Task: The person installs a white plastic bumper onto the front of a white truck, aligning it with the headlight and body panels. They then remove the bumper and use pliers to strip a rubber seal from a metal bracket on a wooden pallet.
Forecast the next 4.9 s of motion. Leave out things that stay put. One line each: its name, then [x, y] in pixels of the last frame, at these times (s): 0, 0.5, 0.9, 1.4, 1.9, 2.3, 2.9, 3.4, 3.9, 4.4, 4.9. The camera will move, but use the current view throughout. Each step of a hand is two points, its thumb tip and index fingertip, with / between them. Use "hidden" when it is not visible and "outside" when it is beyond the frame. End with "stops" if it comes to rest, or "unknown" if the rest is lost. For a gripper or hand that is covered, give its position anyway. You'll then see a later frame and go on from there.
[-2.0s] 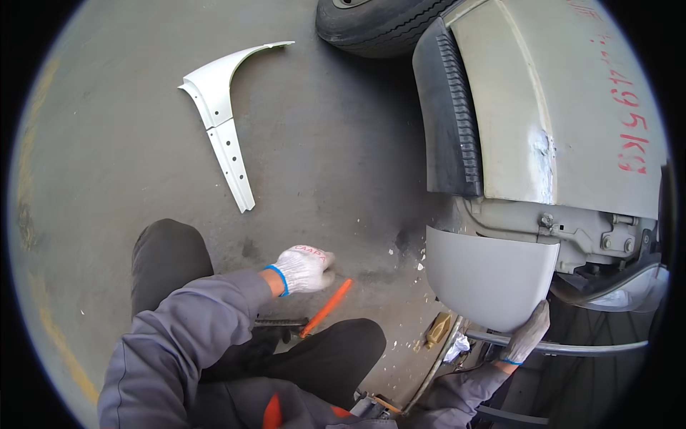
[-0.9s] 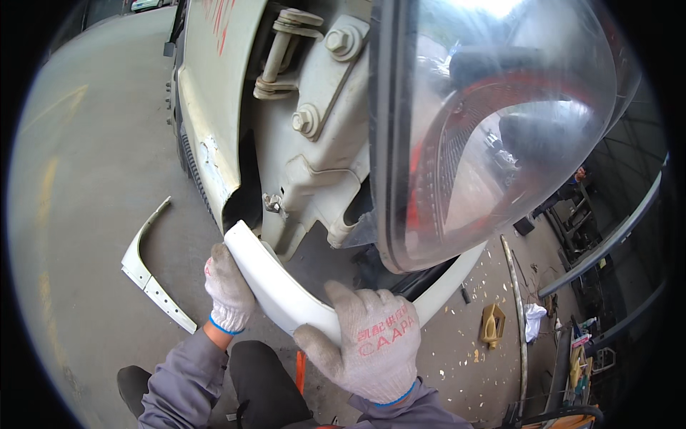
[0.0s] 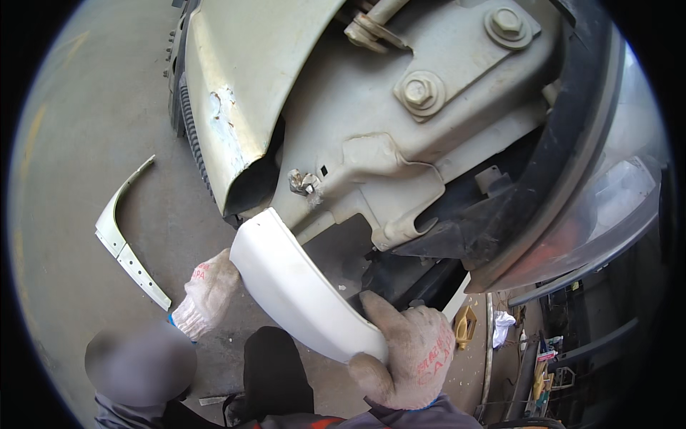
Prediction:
white curved headlight trim panel: [114, 240] [114, 240] [114, 240] [114, 240] [114, 240] [114, 240] [114, 240] [114, 240] [114, 240] [112, 227] [104, 216]
white plastic bumper: [316, 306] [309, 308] [314, 300] [315, 300] [318, 289] [316, 285] [313, 292] [334, 289] [314, 291] [341, 308] [328, 306]
left hand: [228, 263]/[242, 252] [236, 291]/[233, 261] [211, 314]/[212, 279] [226, 328]/[223, 272] [223, 337]/[229, 277] [229, 343]/[238, 281] [233, 339]/[238, 284] [265, 314]/[250, 253] [178, 279]/[160, 264] [113, 234]/[117, 255] [98, 219]/[115, 220]
right hand: [338, 363]/[367, 297] [335, 371]/[370, 302] [332, 354]/[368, 293] [337, 360]/[374, 296] [339, 352]/[377, 286] [337, 361]/[380, 286] [360, 347]/[386, 284] [388, 316]/[386, 277] [381, 317]/[376, 280] [413, 336]/[415, 299] [397, 331]/[403, 302]

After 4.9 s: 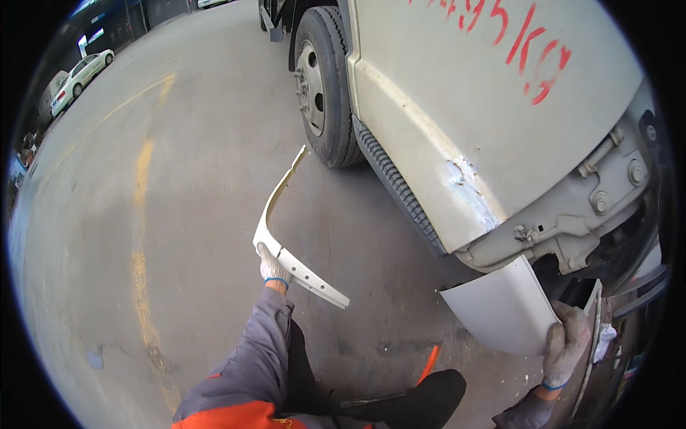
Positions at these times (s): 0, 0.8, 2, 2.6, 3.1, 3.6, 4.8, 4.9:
white curved headlight trim panel: [268, 241] [183, 275] [238, 405] [527, 367] [556, 272] [560, 267] [565, 266] [567, 276]
left hand: [258, 244]/[274, 243] [188, 295]/[230, 314] [195, 249]/[220, 192] [519, 301]/[495, 195] [566, 253]/[545, 149] [557, 243]/[530, 149] [519, 171]/[490, 135] [536, 190]/[501, 144]
right hand: [557, 326]/[560, 306] [331, 371]/[336, 357] [448, 416]/[456, 400] [567, 354]/[598, 327] [588, 291]/[611, 264] [589, 283]/[609, 258] stops

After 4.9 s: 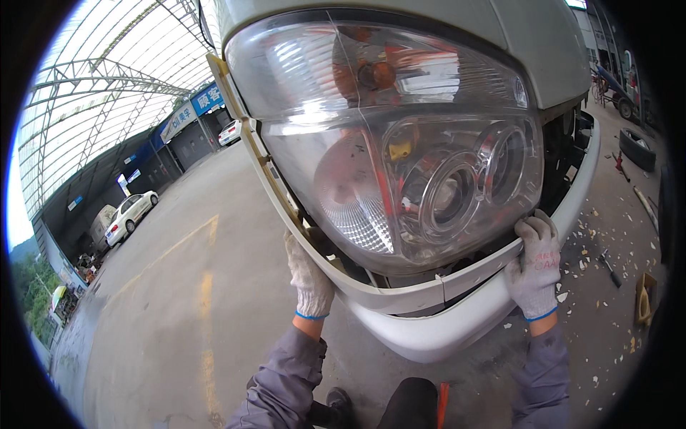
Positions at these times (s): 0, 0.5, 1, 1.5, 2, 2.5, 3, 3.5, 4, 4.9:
white curved headlight trim panel: [332, 277] [363, 268] [368, 265] [352, 273] stops
left hand: [303, 238]/[302, 222] [306, 232]/[306, 216] [308, 228]/[302, 219] [301, 190]/[269, 178] [280, 170]/[268, 166] [271, 159]/[262, 158] [271, 155]/[269, 155] [267, 154]/[270, 162] [268, 159]/[265, 157] [381, 294]/[300, 231]
right hand: [520, 257]/[521, 225] [525, 253]/[524, 233] [526, 246]/[525, 235] [523, 246]/[521, 235] [525, 241]/[523, 233] stops

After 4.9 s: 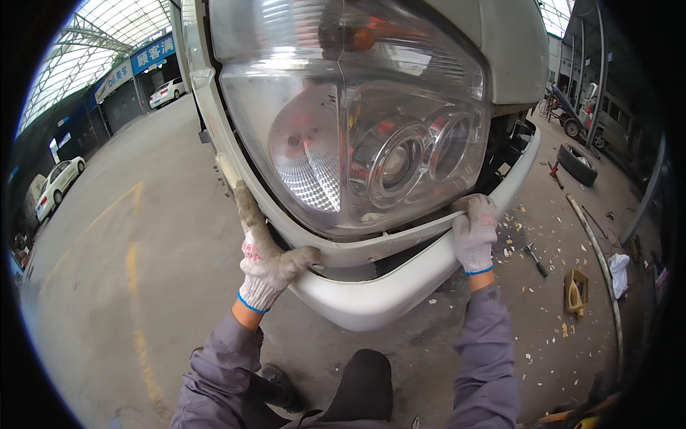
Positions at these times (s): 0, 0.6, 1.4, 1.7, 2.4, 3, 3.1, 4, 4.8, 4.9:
white curved headlight trim panel: [289, 234] [298, 243] [299, 240] [297, 242] [299, 261] [300, 265] [299, 266] [318, 263] stops
left hand: [322, 257]/[240, 189] [326, 268]/[245, 202] [313, 256]/[233, 197] [310, 262]/[243, 202] [328, 284]/[250, 220] [326, 282]/[259, 227] [326, 284]/[257, 226] [301, 266]/[261, 228] [317, 266]/[272, 221] [316, 268]/[270, 221]
right hand: [460, 217]/[459, 206] [453, 224]/[466, 196] [451, 213]/[477, 186] [449, 214]/[476, 189] [463, 230]/[480, 199] [469, 223]/[474, 207] [473, 221]/[474, 208] [468, 208]/[473, 193] [464, 211]/[477, 196] [460, 213]/[475, 197]

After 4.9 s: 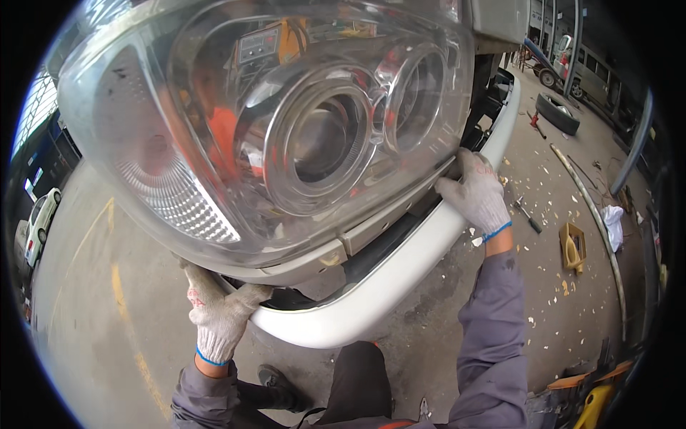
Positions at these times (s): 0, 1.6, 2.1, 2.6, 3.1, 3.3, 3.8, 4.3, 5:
white curved headlight trim panel: [268, 276] [323, 141] [379, 135] [348, 161] [344, 137] [316, 150] [253, 221] [236, 227] [197, 225]
left hand: [261, 285]/[202, 235] [250, 262]/[221, 246] [250, 300]/[227, 269] [246, 293]/[210, 233] [253, 273]/[182, 207] [252, 272]/[184, 207] [132, 173]/[95, 119] [140, 161]/[105, 121] [109, 120]/[83, 85]
right hand: [440, 183]/[457, 161] [472, 173]/[482, 152] [474, 232]/[491, 211] [416, 272]/[454, 247] [397, 282]/[432, 250] [376, 277]/[413, 235] [360, 278]/[419, 216] [354, 268]/[419, 207] [314, 272]/[405, 216]

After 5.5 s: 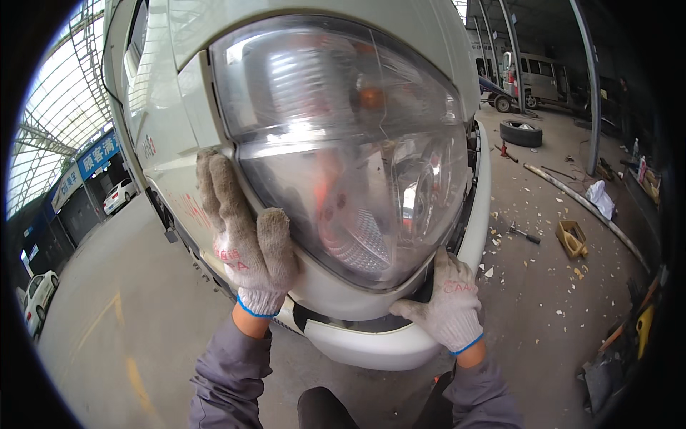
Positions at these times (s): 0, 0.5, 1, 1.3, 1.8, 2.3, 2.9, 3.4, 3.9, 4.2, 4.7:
white curved headlight trim panel: [316, 290] [348, 298] [372, 300] [382, 300] [379, 302] [349, 305] [326, 303] [298, 301] [332, 294] [331, 300] [322, 290]
left hand: [270, 212]/[218, 157] [311, 267]/[250, 212] [306, 273]/[235, 216] [321, 297]/[240, 248] [319, 300]/[238, 261] [339, 309]/[258, 278] [318, 304]/[248, 277] [294, 306]/[233, 278] [313, 300]/[250, 275] [315, 303]/[262, 277] [323, 322]/[287, 295]
right hand: [397, 309]/[444, 247] [394, 306]/[441, 254] [431, 263]/[450, 234] [448, 223]/[463, 198] [449, 222]/[454, 209] [459, 213]/[456, 197] [450, 308]/[455, 303] [434, 326]/[430, 330] [444, 323]/[435, 326] [448, 323]/[438, 327] [455, 328]/[448, 332]

